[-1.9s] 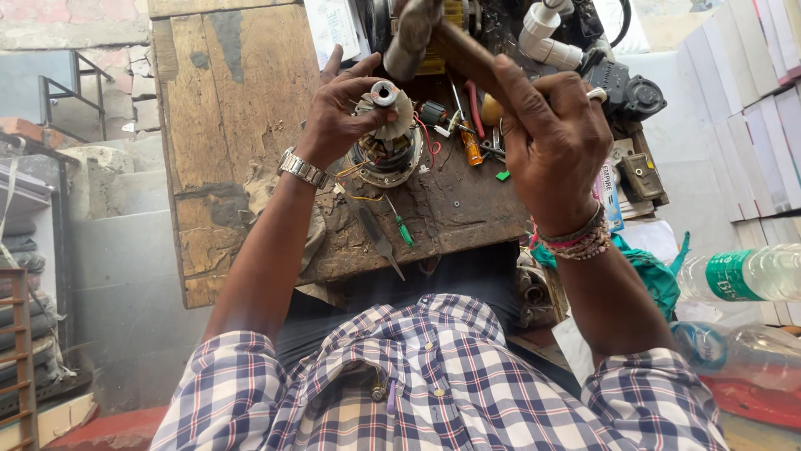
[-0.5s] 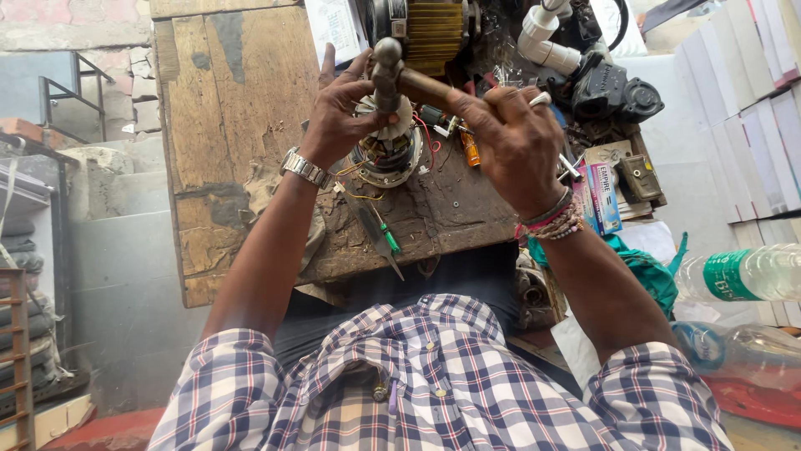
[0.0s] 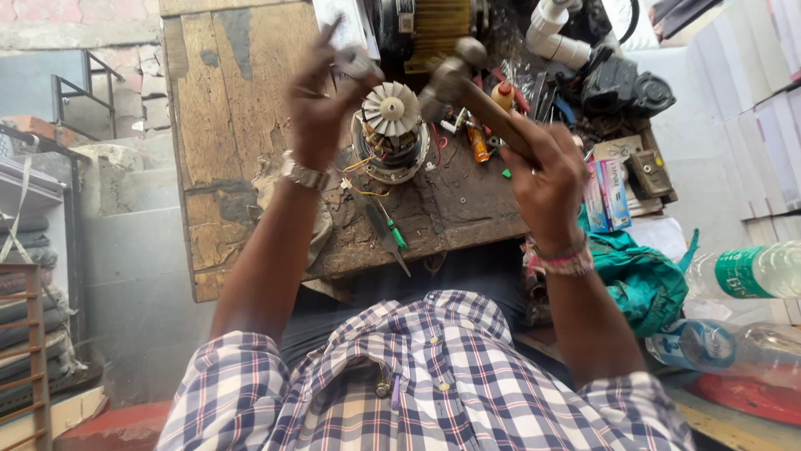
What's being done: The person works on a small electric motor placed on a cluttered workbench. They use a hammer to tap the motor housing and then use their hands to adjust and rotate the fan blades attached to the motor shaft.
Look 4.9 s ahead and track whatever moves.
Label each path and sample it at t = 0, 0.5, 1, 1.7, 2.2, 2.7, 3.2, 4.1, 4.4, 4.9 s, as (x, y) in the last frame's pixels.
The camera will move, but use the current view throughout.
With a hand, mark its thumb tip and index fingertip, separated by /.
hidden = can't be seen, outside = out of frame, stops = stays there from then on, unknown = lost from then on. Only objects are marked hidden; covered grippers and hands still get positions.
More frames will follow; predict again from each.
ball-peen hammer with wooden handle: (482, 106) (509, 212) (505, 199) (491, 193) stops
steel socket: (354, 64) hidden hidden (310, 213) stops
left hand: (372, 81)/(361, 60) (318, 219)/(303, 208) (407, 142)/(372, 74) (397, 137)/(409, 72) (401, 137)/(382, 90) (401, 137)/(379, 73) (405, 141)/(373, 67) (403, 139)/(375, 72) (403, 141)/(383, 83) (404, 129)/(384, 83)
right hand: (502, 151)/(514, 121) (518, 239)/(527, 218) (494, 214)/(498, 191) (471, 227)/(473, 205) (464, 205)/(463, 199) (458, 197)/(455, 196) (457, 200)/(454, 197) (398, 110)/(394, 99) (457, 95)/(456, 81) (498, 151)/(501, 144)

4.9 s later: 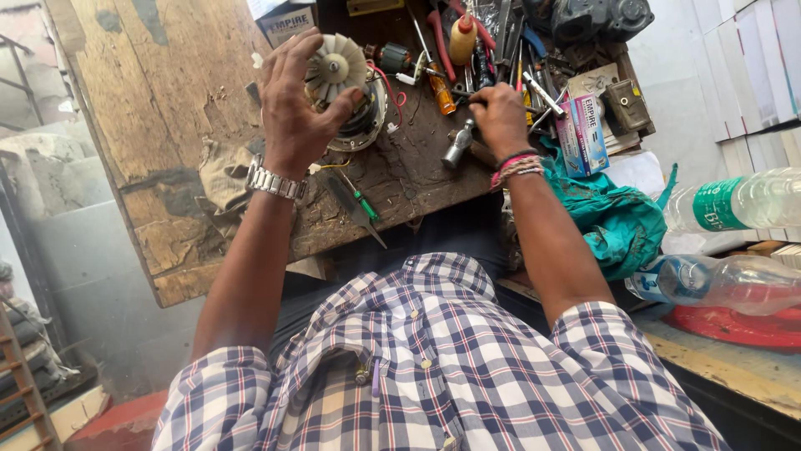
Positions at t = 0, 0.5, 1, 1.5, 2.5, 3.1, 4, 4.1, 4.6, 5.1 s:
small oil bottle with red nozzle: (462, 40) (461, 24) (447, 13) (442, 22) stops
left hand: (354, 91)/(320, 37) (359, 92)/(320, 35) (371, 91)/(308, 19) (372, 89)/(288, 18) (367, 89)/(289, 19) (367, 91)/(293, 22) (369, 94)/(295, 22) (367, 93)/(294, 22) (378, 96)/(272, 24) (366, 91)/(278, 20)
right hand: (464, 101)/(467, 92) (437, 38)/(421, 34) (431, 37)/(424, 36) (337, 68)/(327, 53) (327, 79)/(341, 56) (330, 72)/(334, 59) (322, 82)/(318, 38) (332, 74)/(332, 38) (317, 86)/(316, 70) (338, 78)/(332, 67)

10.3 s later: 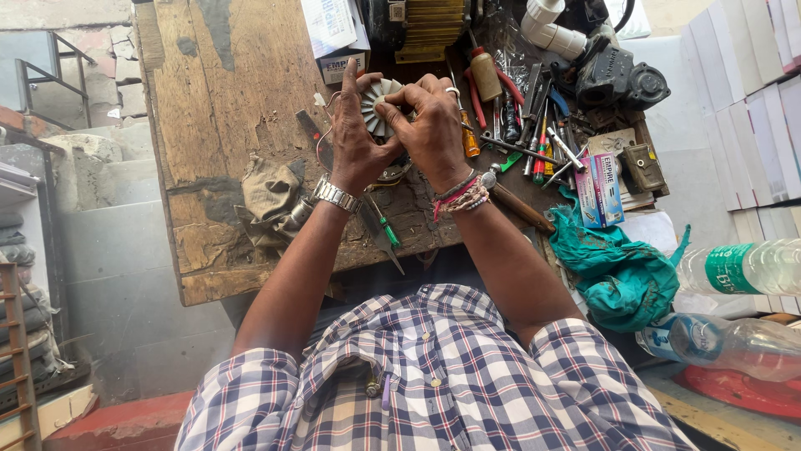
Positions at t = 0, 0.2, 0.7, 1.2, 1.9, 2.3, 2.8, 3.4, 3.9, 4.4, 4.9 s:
right hand: (376, 110)/(389, 102) (379, 117)/(391, 89) (377, 110)/(391, 99) (378, 109)/(388, 99) (387, 99)/(387, 93) (384, 101)/(386, 95) (393, 104)/(391, 92) (382, 112)/(388, 103) (381, 115)/(384, 95) stops

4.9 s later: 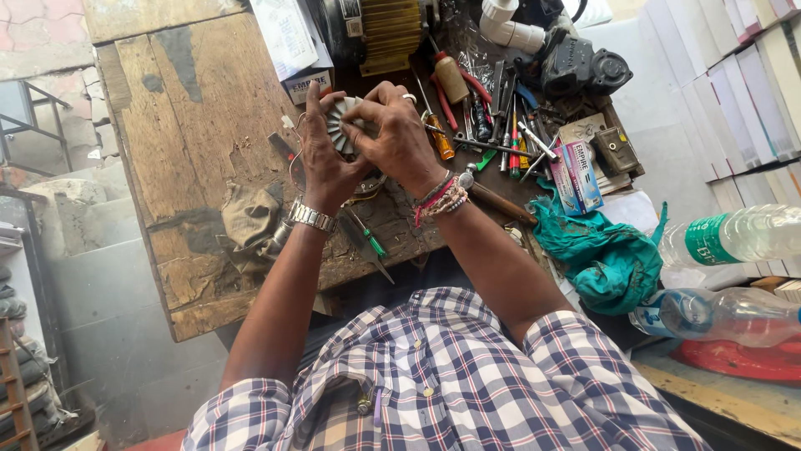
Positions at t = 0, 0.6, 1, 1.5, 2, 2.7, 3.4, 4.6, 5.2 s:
right hand: (342, 131)/(349, 115) (346, 128)/(350, 119) (355, 119)/(360, 114) (351, 116)/(356, 111) (346, 128)/(352, 117) stops

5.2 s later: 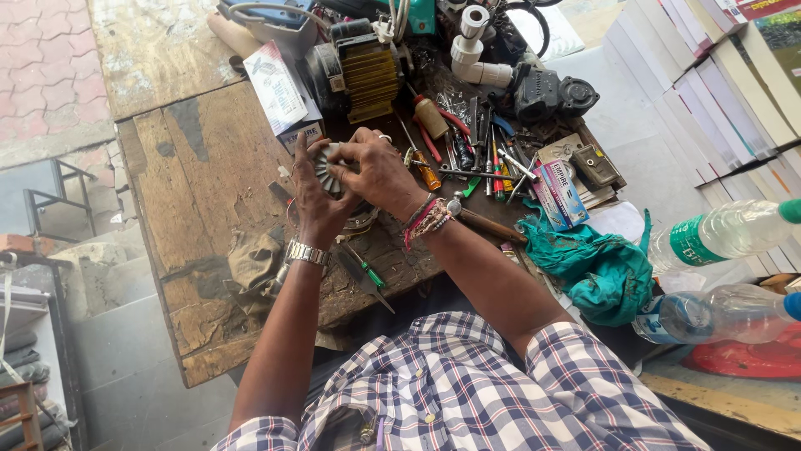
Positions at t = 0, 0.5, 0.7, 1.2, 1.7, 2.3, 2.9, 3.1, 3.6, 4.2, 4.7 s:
right hand: (330, 173)/(333, 158) (331, 176)/(336, 159) (330, 168)/(340, 161) (349, 165)/(346, 142) (329, 173)/(339, 157) stops

